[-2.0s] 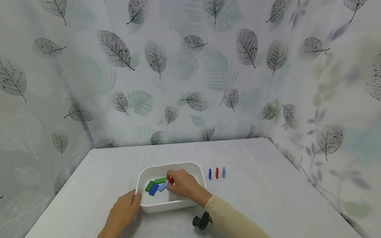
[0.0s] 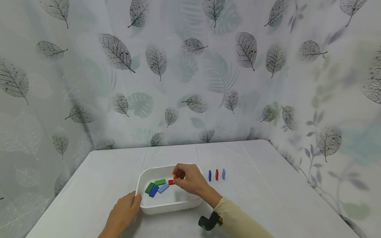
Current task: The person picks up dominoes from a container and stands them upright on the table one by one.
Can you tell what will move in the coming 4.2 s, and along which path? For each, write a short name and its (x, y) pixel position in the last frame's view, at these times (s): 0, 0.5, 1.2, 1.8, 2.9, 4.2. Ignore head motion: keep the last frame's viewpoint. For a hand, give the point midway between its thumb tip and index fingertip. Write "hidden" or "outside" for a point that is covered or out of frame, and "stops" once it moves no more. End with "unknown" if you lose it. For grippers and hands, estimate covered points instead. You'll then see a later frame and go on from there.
orange domino: (175, 176) (176, 174) (185, 168) (199, 158) (220, 154) (230, 165)
right hand: (175, 178) (175, 176) (185, 169) (198, 159) (220, 153) (231, 164)

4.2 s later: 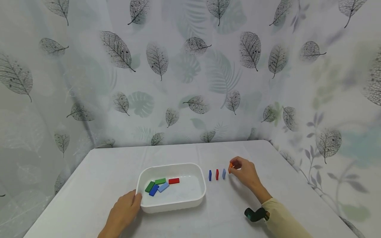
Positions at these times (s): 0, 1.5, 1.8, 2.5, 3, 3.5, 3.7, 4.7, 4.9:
right hand: (232, 166) (233, 170) (228, 164) (184, 174) (175, 179) (176, 184) (176, 186) (175, 185) (177, 181)

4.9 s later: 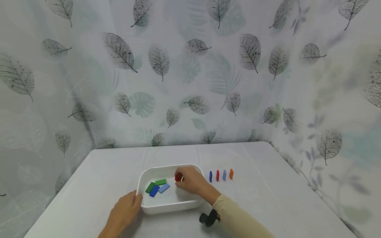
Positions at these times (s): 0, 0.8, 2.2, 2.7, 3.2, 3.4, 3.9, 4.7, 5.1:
red domino: (178, 178) (200, 162) (238, 164) (237, 170) stops
right hand: (177, 182) (199, 165) (238, 166) (237, 171) (238, 173) (238, 174) (237, 170) (194, 170) (181, 176)

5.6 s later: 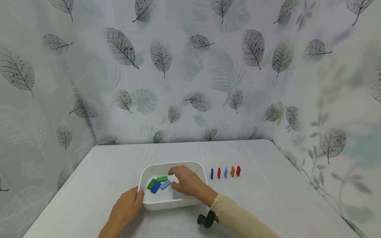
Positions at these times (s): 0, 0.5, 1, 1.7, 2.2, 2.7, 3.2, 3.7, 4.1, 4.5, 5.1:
light blue domino: (166, 184) (165, 185) (166, 186) (167, 188) (169, 186) (171, 180) (175, 176) (178, 173) (182, 169) (191, 163) (204, 158)
right hand: (171, 180) (166, 185) (166, 190) (168, 190) (168, 189) (170, 184) (174, 179) (177, 176) (182, 171) (191, 164) (204, 159)

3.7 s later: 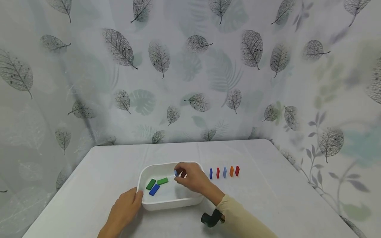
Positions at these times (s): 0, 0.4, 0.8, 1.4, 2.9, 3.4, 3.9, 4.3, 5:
light blue domino: (177, 173) (181, 169) (190, 163) (203, 158) (233, 154) (240, 156) (243, 162) (243, 164) (244, 169)
right hand: (176, 176) (181, 171) (190, 164) (203, 159) (233, 155) (241, 157) (244, 162) (244, 164) (245, 168)

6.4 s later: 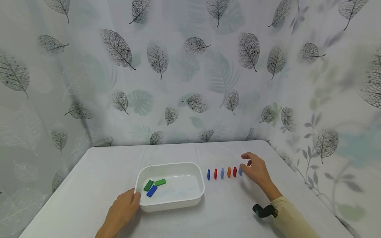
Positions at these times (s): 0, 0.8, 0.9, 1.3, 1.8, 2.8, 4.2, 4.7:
right hand: (243, 161) (199, 163) (195, 164) (179, 172) (167, 177) (161, 187) (164, 186) (166, 184)

